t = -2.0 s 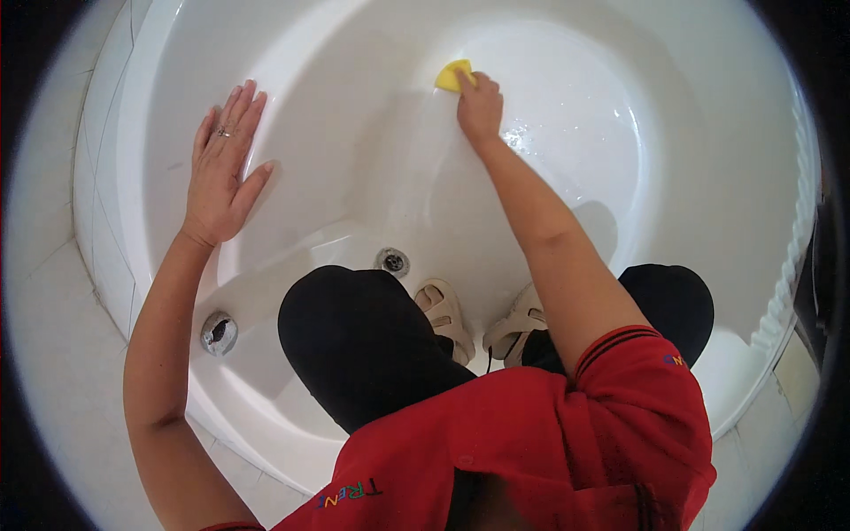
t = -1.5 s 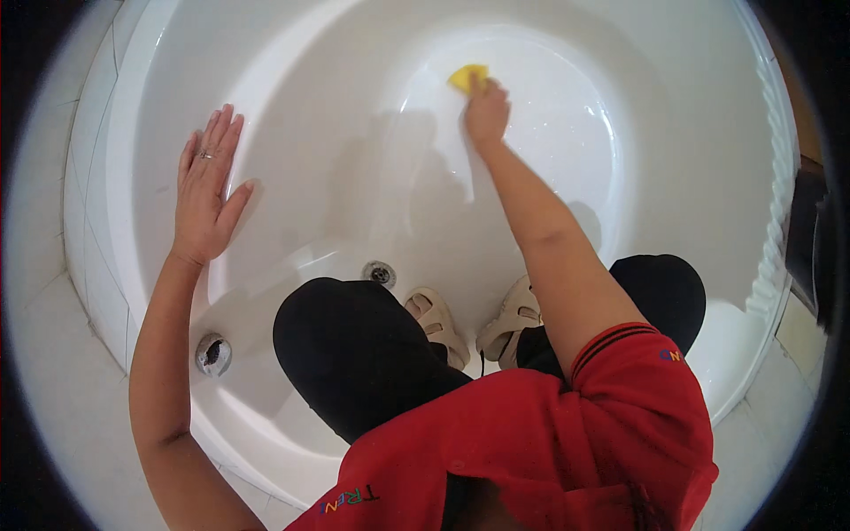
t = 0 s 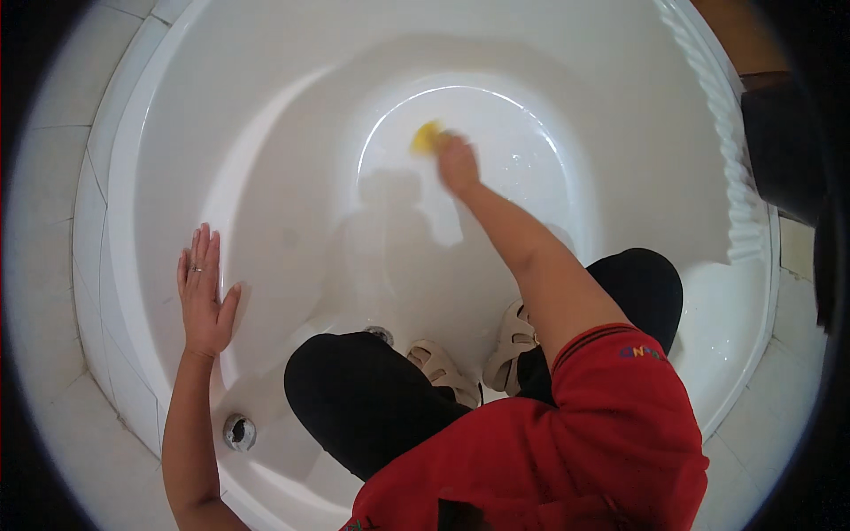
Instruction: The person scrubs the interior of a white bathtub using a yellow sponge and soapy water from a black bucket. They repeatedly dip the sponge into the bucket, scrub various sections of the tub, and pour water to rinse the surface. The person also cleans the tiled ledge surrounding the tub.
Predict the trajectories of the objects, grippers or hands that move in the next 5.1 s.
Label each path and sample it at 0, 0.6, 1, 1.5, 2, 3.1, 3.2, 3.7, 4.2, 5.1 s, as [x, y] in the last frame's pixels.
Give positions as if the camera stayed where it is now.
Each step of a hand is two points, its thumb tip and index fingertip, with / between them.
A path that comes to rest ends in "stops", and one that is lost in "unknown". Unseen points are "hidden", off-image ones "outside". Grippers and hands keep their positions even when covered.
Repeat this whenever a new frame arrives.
yellow sponge: [428, 138] [450, 194] [437, 144] [424, 264] [411, 296] [408, 430] [376, 442] [356, 514] outside [438, 524]
black bucket with yellow handle: [786, 146] [786, 146] [786, 146] [786, 146] [786, 146] hidden [801, 143] [808, 215] [546, 320] [546, 277]
left hand: [226, 290]/[209, 236] [228, 288]/[212, 235] [224, 290]/[207, 237] [227, 292]/[209, 241] [230, 285]/[213, 235] [402, 433]/[403, 409] [366, 447]/[367, 427] [351, 515]/[351, 502] outside/[398, 523] [432, 528]/[430, 518]
right hand: [443, 150]/[436, 138] [482, 200]/[476, 185] [469, 149]/[460, 136] [455, 247]/[451, 232] [433, 305]/[424, 286] unknown

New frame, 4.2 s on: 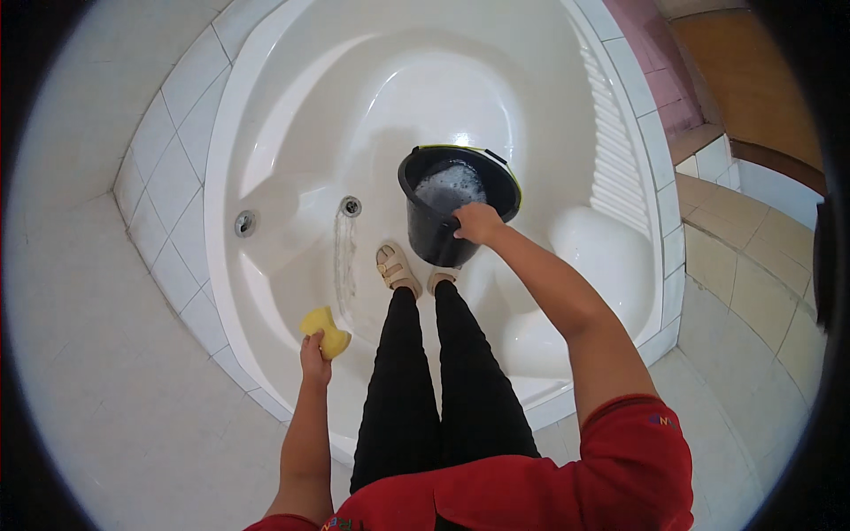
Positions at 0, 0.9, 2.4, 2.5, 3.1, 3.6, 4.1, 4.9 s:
yellow sponge: [324, 333] [347, 352] [334, 349] [330, 346] [326, 305] [375, 248] [393, 249] [309, 224]
black bucket with yellow handle: [456, 203] [480, 192] [495, 207] [499, 187] [691, 165] [678, 187] [681, 198] [681, 198]
left hand: [319, 330]/[321, 325] [341, 351]/[342, 347] [329, 348]/[330, 343] [325, 345]/[326, 340] [319, 303]/[322, 297] [369, 251]/[368, 241] [392, 255]/[388, 243] [262, 237]/[258, 226]
right hand: [460, 236]/[460, 220] [464, 207]/[474, 194] [471, 229]/[473, 209] [490, 232]/[500, 216] [665, 191]/[681, 196] [663, 196]/[689, 187] [397, 220]/[393, 211] [301, 221]/[315, 225]

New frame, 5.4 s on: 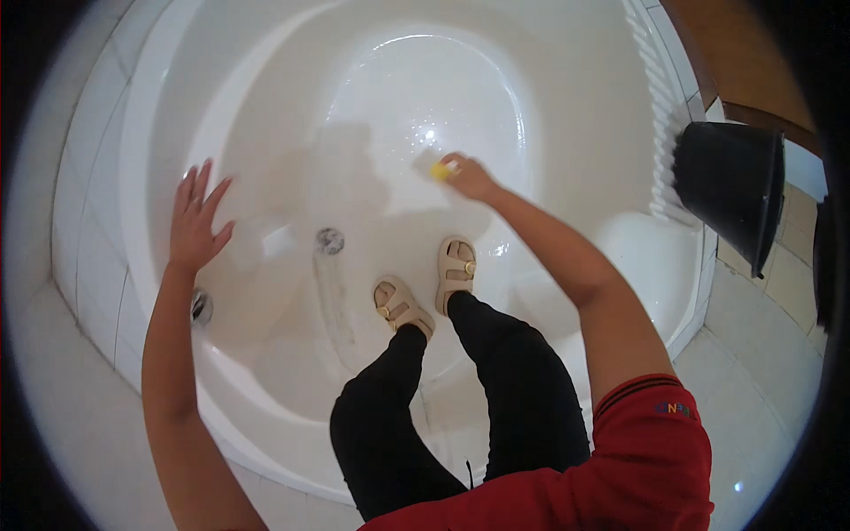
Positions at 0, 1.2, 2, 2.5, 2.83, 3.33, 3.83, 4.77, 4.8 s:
yellow sponge: [444, 170] [431, 35] [320, 136] [318, 137] [343, 145] [372, 155] [378, 121] [342, 189] [343, 196]
left hand: [224, 220]/[226, 177] [218, 226]/[219, 192] stops
right hand: [444, 177]/[444, 162] [429, 46]/[424, 38] [332, 129]/[321, 127] [340, 138]/[330, 135] [356, 149]/[347, 147] [381, 158]/[376, 153] [395, 119]/[387, 110] [345, 180]/[336, 172] [346, 190]/[338, 183]

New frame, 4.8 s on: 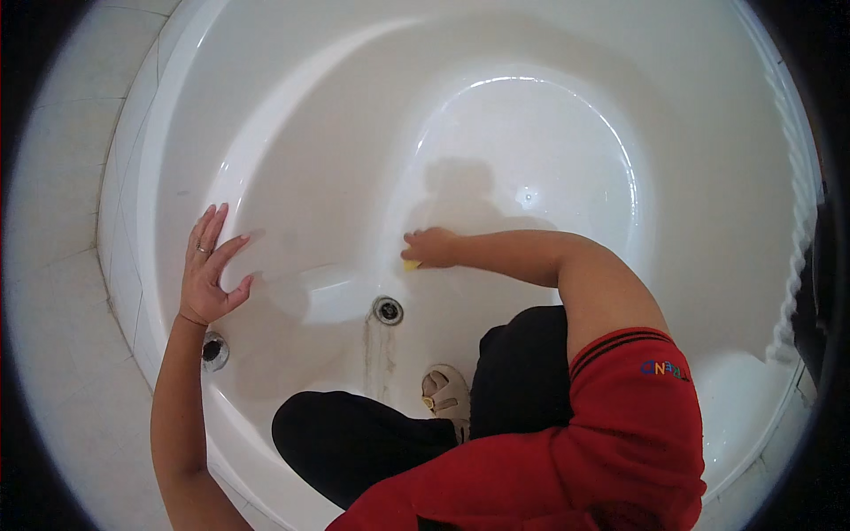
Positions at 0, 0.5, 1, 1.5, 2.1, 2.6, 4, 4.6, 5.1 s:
yellow sponge: [412, 260] [368, 294] [375, 222] [416, 223] [382, 225] [505, 72] [403, 188] [613, 142] [408, 183]
left hand: [244, 273]/[247, 235] [250, 266]/[253, 229] [248, 267]/[251, 231] [245, 268]/[250, 233] [249, 265]/[253, 231] [242, 269]/[245, 235] [247, 270]/[250, 236] [239, 276]/[240, 242] [230, 279]/[229, 245]
right hand: [417, 255]/[410, 244] [369, 310]/[365, 304] [369, 221]/[382, 209] [425, 236]/[421, 214] [405, 231]/[394, 213] [517, 93]/[501, 82] [416, 204]/[407, 201] [599, 152]/[609, 132] [437, 178]/[415, 174]

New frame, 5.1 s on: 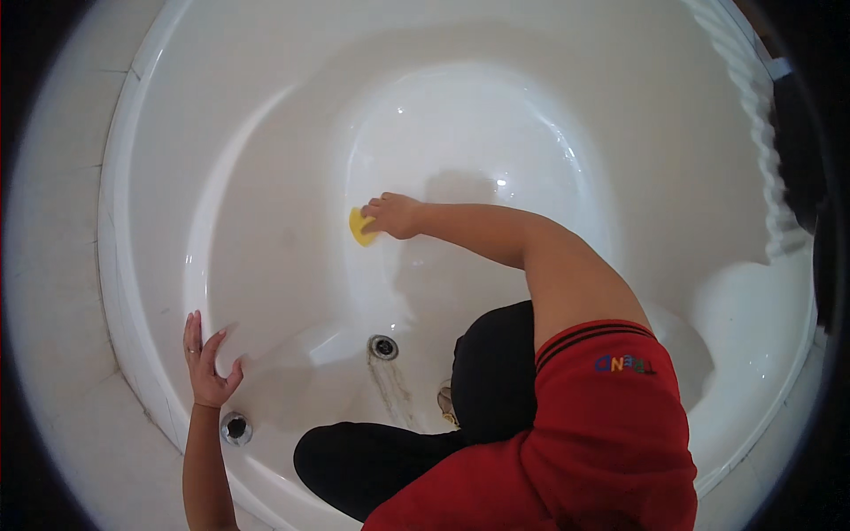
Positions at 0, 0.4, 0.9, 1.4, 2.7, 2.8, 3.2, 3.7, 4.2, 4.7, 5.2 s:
yellow sponge: [363, 224] [552, 109] [470, 178] [530, 180] [590, 228] [583, 169] [507, 222] [426, 273] [372, 221] [393, 320] [374, 343]
left hand: [232, 360]/[221, 333] [235, 353]/[224, 326] [232, 351]/[223, 325] [232, 348]/[222, 321] [230, 346]/[220, 320] [230, 344]/[222, 318] [231, 350]/[223, 324] [235, 352]/[227, 325] [239, 347]/[229, 319] [244, 345]/[231, 314] [246, 346]/[232, 315]
right hand: [386, 210]/[366, 214] [558, 132]/[550, 108] [499, 196]/[482, 185] [542, 198]/[528, 186] [601, 235]/[596, 228] [591, 192]/[587, 179] [522, 232]/[508, 222] [443, 261]/[432, 262] [392, 230]/[383, 223] [375, 325]/[387, 317] [367, 347]/[368, 346]

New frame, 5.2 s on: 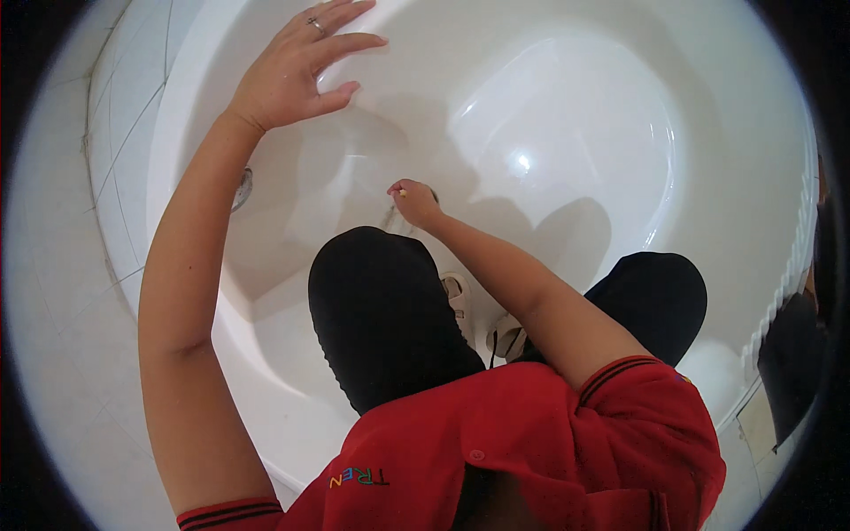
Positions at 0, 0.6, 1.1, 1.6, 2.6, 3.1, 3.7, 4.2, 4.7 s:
yellow sponge: [402, 194] [500, 115] [619, 85] [436, 155] [560, 125] [617, 252] [623, 292] [699, 305] [642, 232]
left hand: [351, 88]/[374, 43] [344, 77]/[376, 40] [327, 80]/[361, 43] [320, 89]/[351, 51] [312, 85]/[339, 48] [307, 82]/[336, 43] [317, 75]/[343, 35] stops
right hand: [393, 193]/[392, 192] [484, 132]/[491, 118] [620, 87]/[619, 77] [453, 145]/[440, 144] [582, 140]/[576, 130] [616, 264]/[622, 253] [624, 303]/[630, 294] [679, 322]/[689, 308] [634, 247]/[641, 237]

